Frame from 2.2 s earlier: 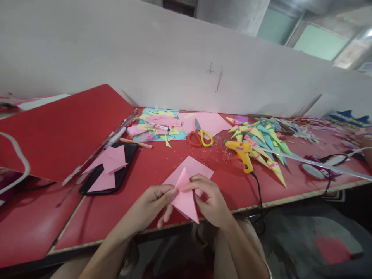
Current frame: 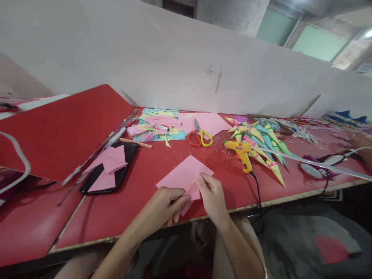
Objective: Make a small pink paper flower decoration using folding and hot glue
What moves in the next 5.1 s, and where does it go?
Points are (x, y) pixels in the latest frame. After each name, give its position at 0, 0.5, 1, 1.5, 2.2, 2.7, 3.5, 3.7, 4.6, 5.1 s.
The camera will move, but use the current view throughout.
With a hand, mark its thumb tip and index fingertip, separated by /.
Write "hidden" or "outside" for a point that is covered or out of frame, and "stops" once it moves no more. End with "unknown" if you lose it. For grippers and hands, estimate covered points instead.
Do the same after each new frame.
small folded pink paper petal: (192, 192) (180, 182) (176, 185) (183, 179) (180, 173) (152, 175) (153, 171) stops
pink paper sheet: (184, 177) (184, 177) (184, 177) (184, 177) (184, 177) (184, 177) (185, 176) (185, 174) (194, 187) (191, 187)
left hand: (189, 197)/(182, 215) (182, 190)/(176, 205) (182, 192)/(175, 206) (184, 189)/(175, 203) (173, 178)/(169, 194) (157, 188)/(157, 181) unknown
right hand: (196, 176)/(203, 192) (183, 188)/(190, 199) (183, 192)/(191, 204) (188, 181)/(191, 196) (188, 176)/(185, 187) (175, 193)/(169, 191) (173, 205)/(170, 192) (172, 227)/(171, 191) (204, 192)/(204, 197) (195, 182)/(200, 186)

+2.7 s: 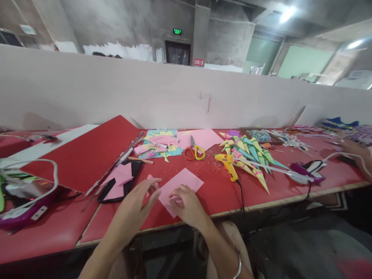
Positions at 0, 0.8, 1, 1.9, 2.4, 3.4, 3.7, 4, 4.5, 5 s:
pink paper sheet: (179, 186) (179, 185) (177, 182) (185, 194) (183, 195) (185, 194) (185, 194) (186, 193) (185, 194) (186, 191)
right hand: (172, 201)/(167, 199) (170, 211)/(167, 200) (169, 229)/(169, 200) (196, 199)/(196, 205) (190, 191)/(194, 195) (189, 189)/(194, 193) (190, 189)/(194, 193) (190, 188)/(193, 192) (189, 188)/(192, 190) (187, 225)/(176, 219)

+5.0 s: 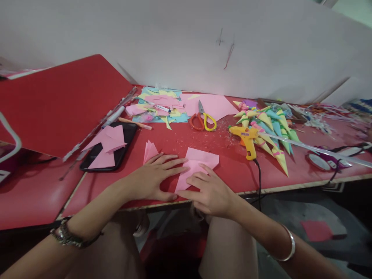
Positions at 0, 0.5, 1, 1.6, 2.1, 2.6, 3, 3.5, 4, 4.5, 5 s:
pink paper sheet: (193, 167) (195, 168) (195, 163) (185, 181) (181, 195) (187, 188) (187, 179) (188, 179) (187, 179) (190, 175) (187, 179)
left hand: (174, 197)/(188, 170) (173, 195)/(189, 170) (183, 199)/(195, 171) (172, 196)/(184, 195) (154, 201)/(176, 196) (171, 196)/(183, 194) (179, 190)/(169, 196) (173, 196)/(171, 196) (170, 189)/(158, 201) (166, 200)/(189, 191) (130, 214)/(170, 200)
right hand: (190, 201)/(178, 195) (224, 178)/(212, 171) (199, 192)/(196, 172) (199, 217)/(188, 187) (197, 206)/(185, 193) (199, 198)/(192, 194) (191, 188)/(194, 188) (195, 194)/(195, 194) (194, 184)/(203, 190) (192, 183)/(200, 187) (193, 183)/(199, 186)

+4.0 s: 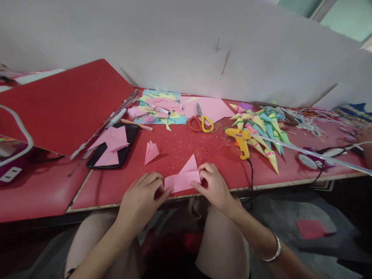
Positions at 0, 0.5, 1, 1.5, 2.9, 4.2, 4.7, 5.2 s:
pink paper sheet: (185, 177) (188, 173) (185, 177) (185, 175) (183, 179) (191, 171) stops
left hand: (170, 186)/(159, 196) (166, 195)/(187, 188) (132, 208)/(170, 196) (133, 206)/(167, 194) (150, 205)/(164, 192) (187, 170)/(188, 161) (187, 170)/(189, 159) (189, 172)/(190, 158)
right hand: (192, 181)/(200, 187) (190, 180)/(197, 184) (191, 181)/(197, 183) (181, 198)/(167, 195) (193, 181)/(181, 177) (200, 163)/(194, 163) (200, 168)/(195, 163) (199, 173)/(195, 171)

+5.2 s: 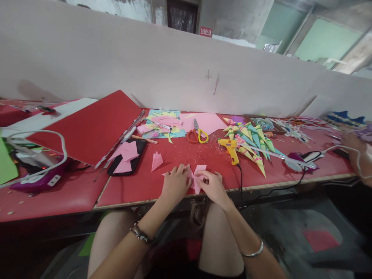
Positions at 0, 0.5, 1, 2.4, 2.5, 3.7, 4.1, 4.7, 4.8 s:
pink paper sheet: (190, 176) (191, 179) (191, 179) (183, 174) (183, 174) (188, 187) (187, 189) (184, 188) (184, 188)
pink paper strip: (199, 176) (202, 176) (210, 185) (158, 122) (160, 121) hidden hidden hidden hidden
left hand: (189, 177)/(189, 166) (190, 179)/(189, 166) (198, 185)/(189, 165) (164, 119)/(161, 117) (166, 123)/(164, 119) (175, 202)/(187, 191) (171, 200)/(182, 184) (181, 216)/(192, 212) (179, 208)/(189, 212)
right hand: (197, 178)/(194, 176) (204, 182)/(196, 182) (213, 187)/(207, 186) (191, 184)/(189, 166) (192, 183)/(189, 169) (200, 191)/(193, 192) stops

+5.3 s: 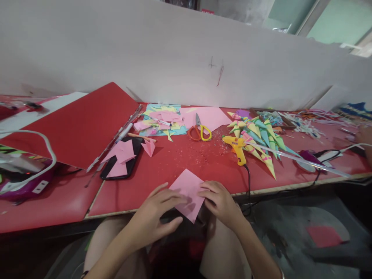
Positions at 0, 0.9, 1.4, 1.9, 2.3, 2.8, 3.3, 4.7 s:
pink paper sheet: (188, 193) (187, 182) (186, 182) (187, 181) (186, 181) (187, 181) (188, 180) (187, 192)
left hand: (178, 219)/(190, 206) (178, 188)/(173, 193) (174, 185)/(172, 189) (174, 183)/(171, 187) (173, 186)/(179, 179) (169, 193)/(181, 180) (166, 192)/(180, 180) (184, 204)/(188, 198)
right hand: (206, 197)/(195, 196) (198, 182)/(201, 190) (198, 179)/(200, 188) (198, 178)/(200, 185) (198, 178)/(199, 184) (197, 178)/(196, 176) (176, 202)/(169, 194) (192, 201)/(191, 203)

